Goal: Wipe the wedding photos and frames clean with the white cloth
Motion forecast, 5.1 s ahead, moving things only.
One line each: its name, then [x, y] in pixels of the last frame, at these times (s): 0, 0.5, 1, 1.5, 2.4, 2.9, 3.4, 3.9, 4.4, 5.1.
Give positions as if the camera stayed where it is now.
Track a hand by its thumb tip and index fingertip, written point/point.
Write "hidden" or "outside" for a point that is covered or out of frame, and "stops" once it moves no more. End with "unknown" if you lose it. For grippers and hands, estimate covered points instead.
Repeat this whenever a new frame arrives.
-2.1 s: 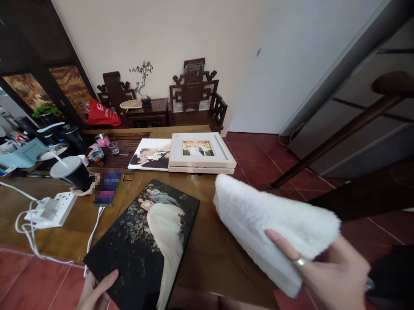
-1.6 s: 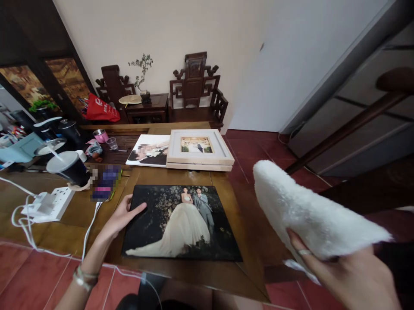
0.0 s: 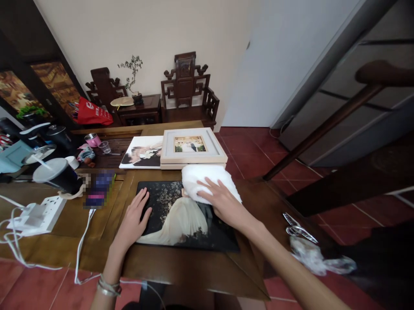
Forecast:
white folded cloth: [208, 184] [220, 230] [209, 196] [210, 210] [199, 198] [204, 245] [182, 183] [186, 232] [176, 196] [184, 198]
right hand: [226, 207]/[198, 197] [232, 254]/[208, 254] [230, 226]/[199, 217] [231, 239]/[200, 233] [208, 220]/[185, 216] [196, 271]/[191, 275] [188, 201]/[166, 193] [174, 258]/[170, 258] [169, 214]/[158, 210] [176, 219]/[163, 214]

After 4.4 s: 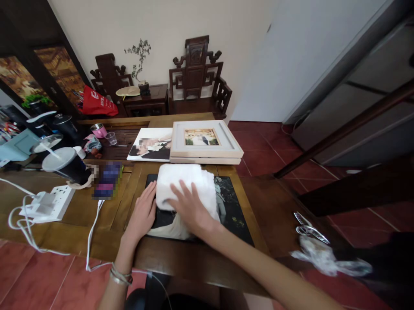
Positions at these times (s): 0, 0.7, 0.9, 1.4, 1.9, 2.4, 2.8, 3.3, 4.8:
white folded cloth: [186, 189] [195, 192] [175, 219] [200, 190] [192, 178] [223, 239] [219, 174] [234, 244] [223, 190]
left hand: [156, 200]/[160, 185] [153, 197]/[154, 180] [141, 196]/[145, 178] [160, 204]/[164, 191] [159, 204]/[165, 191] [160, 203]/[165, 190] [160, 204]/[164, 191] [158, 203]/[162, 188] [158, 201]/[159, 185]
right hand: [179, 208]/[167, 203] [186, 213]/[173, 207] [163, 246]/[164, 247] [207, 215]/[181, 200] [199, 195]/[176, 186] [248, 275]/[216, 266] [238, 193]/[209, 186] [259, 283]/[226, 277] [241, 219]/[213, 211]

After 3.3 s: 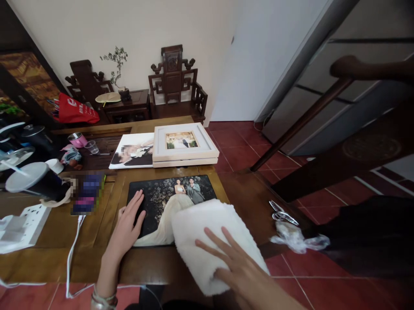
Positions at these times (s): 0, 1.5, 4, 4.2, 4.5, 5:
white folded cloth: [217, 243] [203, 191] hidden [210, 214] [195, 179] [213, 237]
right hand: [240, 277]/[212, 277] [221, 217]/[196, 213] unknown

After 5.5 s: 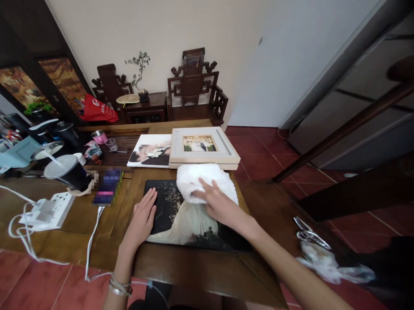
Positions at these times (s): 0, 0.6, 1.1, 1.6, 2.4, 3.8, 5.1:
white folded cloth: [205, 184] [190, 202] [194, 231] [199, 192] [192, 190] [213, 187] [227, 242]
right hand: [215, 205]/[190, 198] [191, 224]/[171, 217] [180, 256]/[178, 258] [192, 215]/[177, 205] [196, 212]/[172, 200] [230, 210]/[202, 200] [242, 277]/[225, 281]

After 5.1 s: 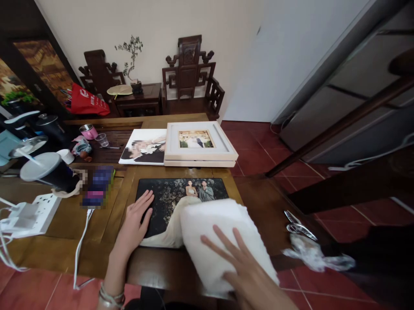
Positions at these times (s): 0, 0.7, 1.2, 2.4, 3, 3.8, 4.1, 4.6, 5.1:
white folded cloth: [224, 244] [204, 195] [201, 210] [184, 191] [191, 195] [204, 204] [163, 184] [215, 184] [218, 231]
right hand: [240, 280]/[223, 285] [214, 221]/[188, 214] [213, 240]/[187, 234] [182, 214]/[165, 206] [191, 218]/[172, 209] [214, 234]/[189, 226] [164, 201]/[145, 194] [223, 207]/[200, 199] [238, 267]/[216, 269]

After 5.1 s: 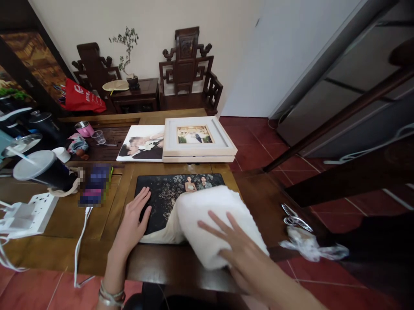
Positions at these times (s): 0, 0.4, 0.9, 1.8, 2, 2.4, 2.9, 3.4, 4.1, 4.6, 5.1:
white folded cloth: [218, 226] [209, 177] [222, 229] [227, 248] [208, 203] [211, 205] [200, 200] [200, 242] [185, 198] [216, 200] [177, 236]
left hand: [150, 208]/[153, 193] [150, 207]/[153, 193] [151, 207]/[154, 193] [151, 207]/[154, 193] [150, 207]/[154, 193] [150, 208]/[154, 194] [150, 208]/[154, 194] [150, 208]/[153, 193] [150, 208]/[153, 193] [150, 208]/[154, 193] [137, 207]/[142, 186]
right hand: [238, 260]/[216, 263] [220, 201]/[197, 193] [245, 269]/[221, 268] [249, 291]/[223, 293] [225, 232]/[196, 226] [222, 236]/[195, 229] [208, 226]/[185, 219] [209, 279]/[187, 276] [182, 224]/[165, 217] [226, 230]/[201, 221] [185, 273]/[168, 270]

